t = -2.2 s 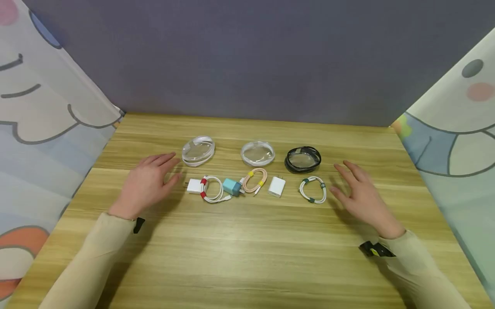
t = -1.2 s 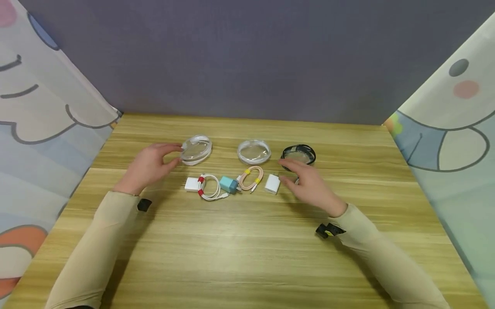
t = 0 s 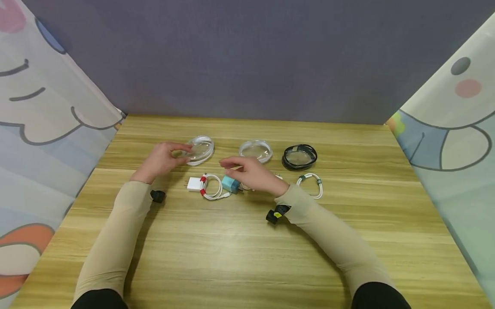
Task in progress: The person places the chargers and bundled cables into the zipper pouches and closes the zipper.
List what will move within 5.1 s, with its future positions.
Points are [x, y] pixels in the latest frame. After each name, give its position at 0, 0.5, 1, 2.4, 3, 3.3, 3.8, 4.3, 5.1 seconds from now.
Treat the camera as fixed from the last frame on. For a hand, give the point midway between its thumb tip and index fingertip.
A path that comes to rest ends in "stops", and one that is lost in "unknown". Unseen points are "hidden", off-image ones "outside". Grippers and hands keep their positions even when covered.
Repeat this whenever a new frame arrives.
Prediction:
white coiled cable with red ties: [212, 187] [212, 187] [212, 187] [209, 169] [210, 160] [207, 159] stops
right hand: [220, 168] [207, 170] [203, 177] [212, 159] [213, 151] [212, 151] [212, 149] [210, 152] [212, 165]

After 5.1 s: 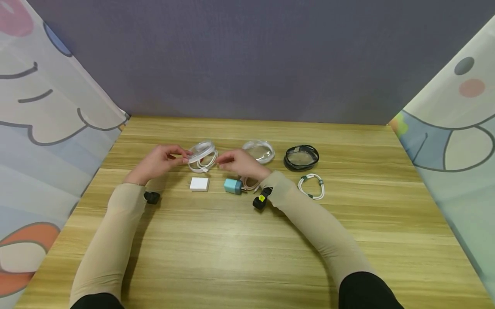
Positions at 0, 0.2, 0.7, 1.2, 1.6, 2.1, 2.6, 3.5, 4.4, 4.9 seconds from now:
white charger: [200, 184] [200, 184] [200, 184] [200, 184] [200, 184] [200, 184] [199, 184] [201, 192] [203, 188] [210, 169]
right hand: [214, 165] [212, 165] [212, 164] [203, 172] [197, 183] [195, 182] [197, 184] [199, 194] [200, 189] [208, 170]

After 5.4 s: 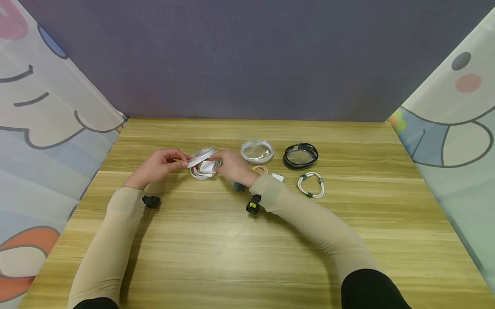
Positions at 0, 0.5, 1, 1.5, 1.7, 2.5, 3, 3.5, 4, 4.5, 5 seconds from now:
clear zipper pouch with white trim: [203, 161] [203, 163] [205, 164] [207, 164] [207, 164] [207, 176] [209, 191] [222, 202] [235, 205] [248, 209] [256, 211]
white coiled cable with red ties: [201, 167] [203, 168] [205, 168] [207, 167] [207, 167] [207, 180] [209, 194] [222, 206] [235, 209] [247, 213] [255, 214]
white charger: [207, 167] [206, 167] [206, 165] [207, 165] [207, 165] [208, 176] [209, 193] [222, 204] [235, 207] [248, 211] [257, 212]
left hand: [182, 164] [183, 165] [184, 167] [201, 170] [204, 174] [200, 188] [201, 205] [214, 217] [229, 219] [242, 222] [250, 225]
right hand: [210, 165] [211, 167] [218, 161] [236, 163] [248, 167] [283, 180] [285, 182] [282, 190] [275, 194] [268, 196] [264, 198]

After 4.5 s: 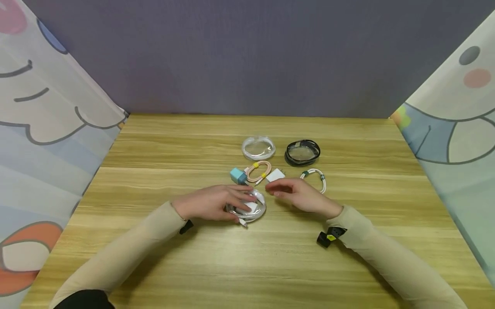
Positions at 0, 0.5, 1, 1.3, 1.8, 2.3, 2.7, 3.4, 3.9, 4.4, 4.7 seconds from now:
right hand: [270, 193] [265, 195] [267, 199] [267, 199] [267, 199] [267, 198] [266, 196] [269, 193] [271, 194] [275, 200] [279, 206]

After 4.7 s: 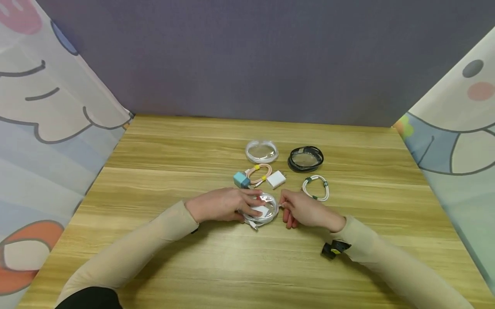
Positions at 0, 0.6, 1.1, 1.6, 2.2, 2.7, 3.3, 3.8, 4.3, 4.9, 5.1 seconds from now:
white charger: [262, 210] [262, 210] [267, 207] [268, 206] [269, 206] [270, 206] stops
left hand: [251, 223] [252, 223] [257, 223] [257, 221] [258, 221] [260, 221] [261, 217] stops
right hand: [282, 210] [280, 212] [281, 203] [280, 198] [286, 206] [285, 216] [285, 210] [286, 210] [285, 207] [286, 212] [286, 216]

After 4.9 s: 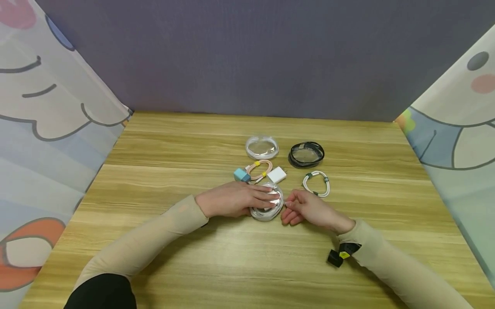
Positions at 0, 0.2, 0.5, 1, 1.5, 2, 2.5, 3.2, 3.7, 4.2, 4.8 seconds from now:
clear zipper pouch with white trim: [267, 203] [267, 202] [267, 203] [270, 205] [271, 204] [271, 204] [271, 205] [276, 205] stops
white coiled cable with red ties: [267, 206] [267, 206] [267, 206] [270, 209] [271, 207] [271, 208] [271, 208] [277, 208] stops
right hand: [287, 208] [287, 213] [286, 217] [287, 203] [289, 203] [290, 208] [290, 213] [292, 203] [295, 209] [298, 218] [298, 197]

